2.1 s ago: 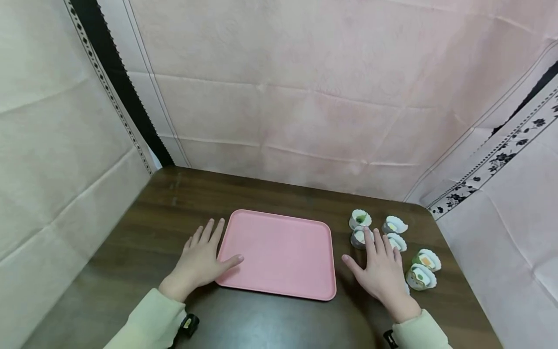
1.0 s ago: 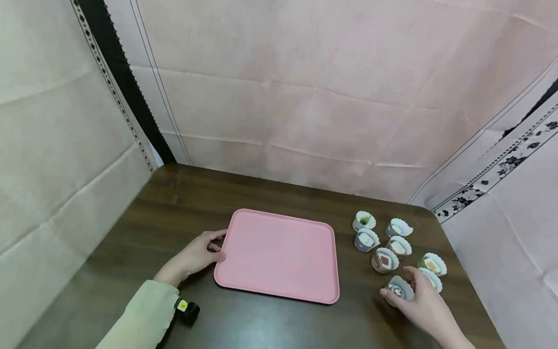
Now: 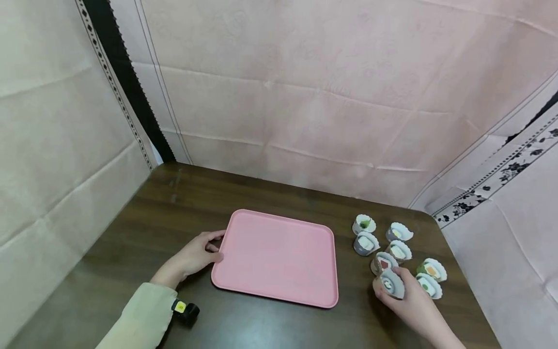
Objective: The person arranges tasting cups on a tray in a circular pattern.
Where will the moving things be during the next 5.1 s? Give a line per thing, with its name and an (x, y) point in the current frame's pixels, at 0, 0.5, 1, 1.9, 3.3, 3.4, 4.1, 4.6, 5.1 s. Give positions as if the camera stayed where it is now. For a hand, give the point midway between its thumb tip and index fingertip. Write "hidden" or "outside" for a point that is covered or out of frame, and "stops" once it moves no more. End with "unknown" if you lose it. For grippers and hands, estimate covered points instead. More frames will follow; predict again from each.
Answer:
paper cup with smiley-face piece: (391, 284) (347, 252) (310, 230) (286, 222) stops
right hand: (379, 279) (337, 250) (305, 229) (282, 221) (352, 234) (360, 236) (381, 253) (379, 259) (376, 263)

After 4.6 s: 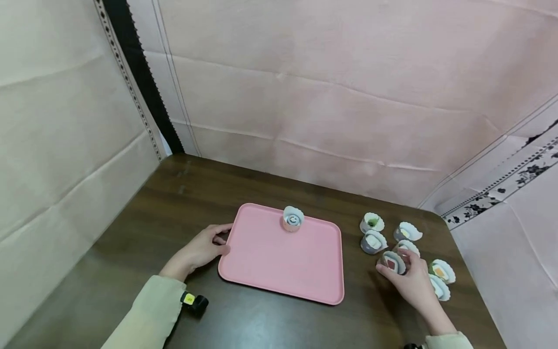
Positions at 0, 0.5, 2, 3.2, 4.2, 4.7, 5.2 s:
paper cup with red-square piece: (391, 264) (390, 265) (374, 251) (316, 234) (309, 233) stops
right hand: (386, 258) (383, 262) (368, 247) (312, 232) (304, 232) (306, 230) (328, 229)

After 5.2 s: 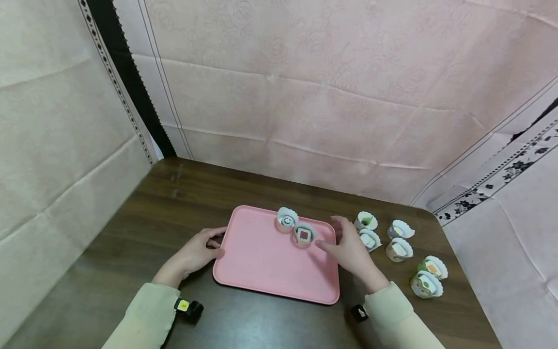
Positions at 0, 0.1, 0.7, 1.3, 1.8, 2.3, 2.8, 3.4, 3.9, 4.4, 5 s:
purple-gray paper cup with white piece: (369, 240) (369, 240) (368, 240) (369, 241) (367, 241) (366, 241) (365, 242) (364, 243) (359, 241) (351, 242) (337, 247)
right hand: (322, 229) (329, 229) (362, 231) (366, 235) (366, 239) (364, 242) (363, 242) (362, 242) (357, 240) (348, 241) (334, 248)

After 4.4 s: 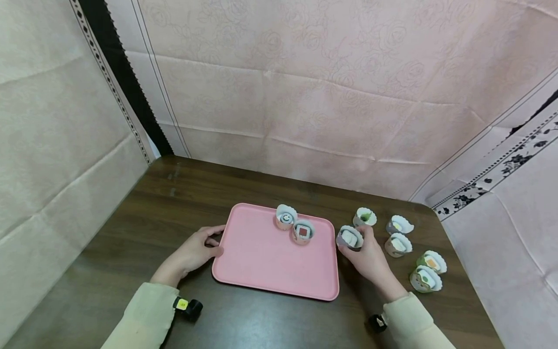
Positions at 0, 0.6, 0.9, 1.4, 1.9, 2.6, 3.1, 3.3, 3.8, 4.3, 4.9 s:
purple-gray paper cup with white piece: (350, 238) (336, 243) (330, 246) (321, 250) (318, 251) (313, 251) stops
right hand: (347, 237) (333, 244) (327, 247) (318, 252) (314, 252) (310, 253) (312, 249) (323, 248) (371, 246) (413, 257) (421, 266)

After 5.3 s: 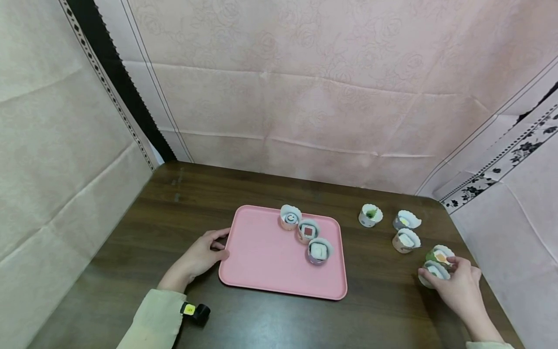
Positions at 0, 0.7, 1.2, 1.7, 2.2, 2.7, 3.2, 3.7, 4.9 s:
paper cup with green-dot piece: (434, 274) (430, 275) (421, 274) (384, 265) (342, 273) (321, 277) (320, 280) (317, 278) (312, 277)
right hand: (435, 264) (432, 266) (421, 266) (380, 257) (335, 267) (314, 272) (316, 279) (319, 283) (365, 246)

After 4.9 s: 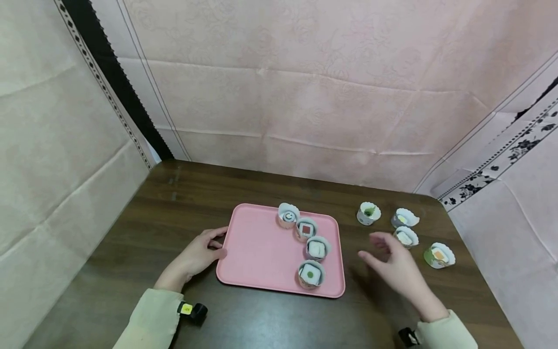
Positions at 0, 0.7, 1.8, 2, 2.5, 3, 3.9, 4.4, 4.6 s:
tan paper cup with white piece: (405, 238) (403, 238) (397, 241) (396, 242) (388, 239) (363, 237) (308, 250) (285, 264) (283, 268)
right hand: (363, 244) (400, 231) (394, 241) (393, 241) (385, 236) (356, 236) (301, 249) (279, 264) (278, 268)

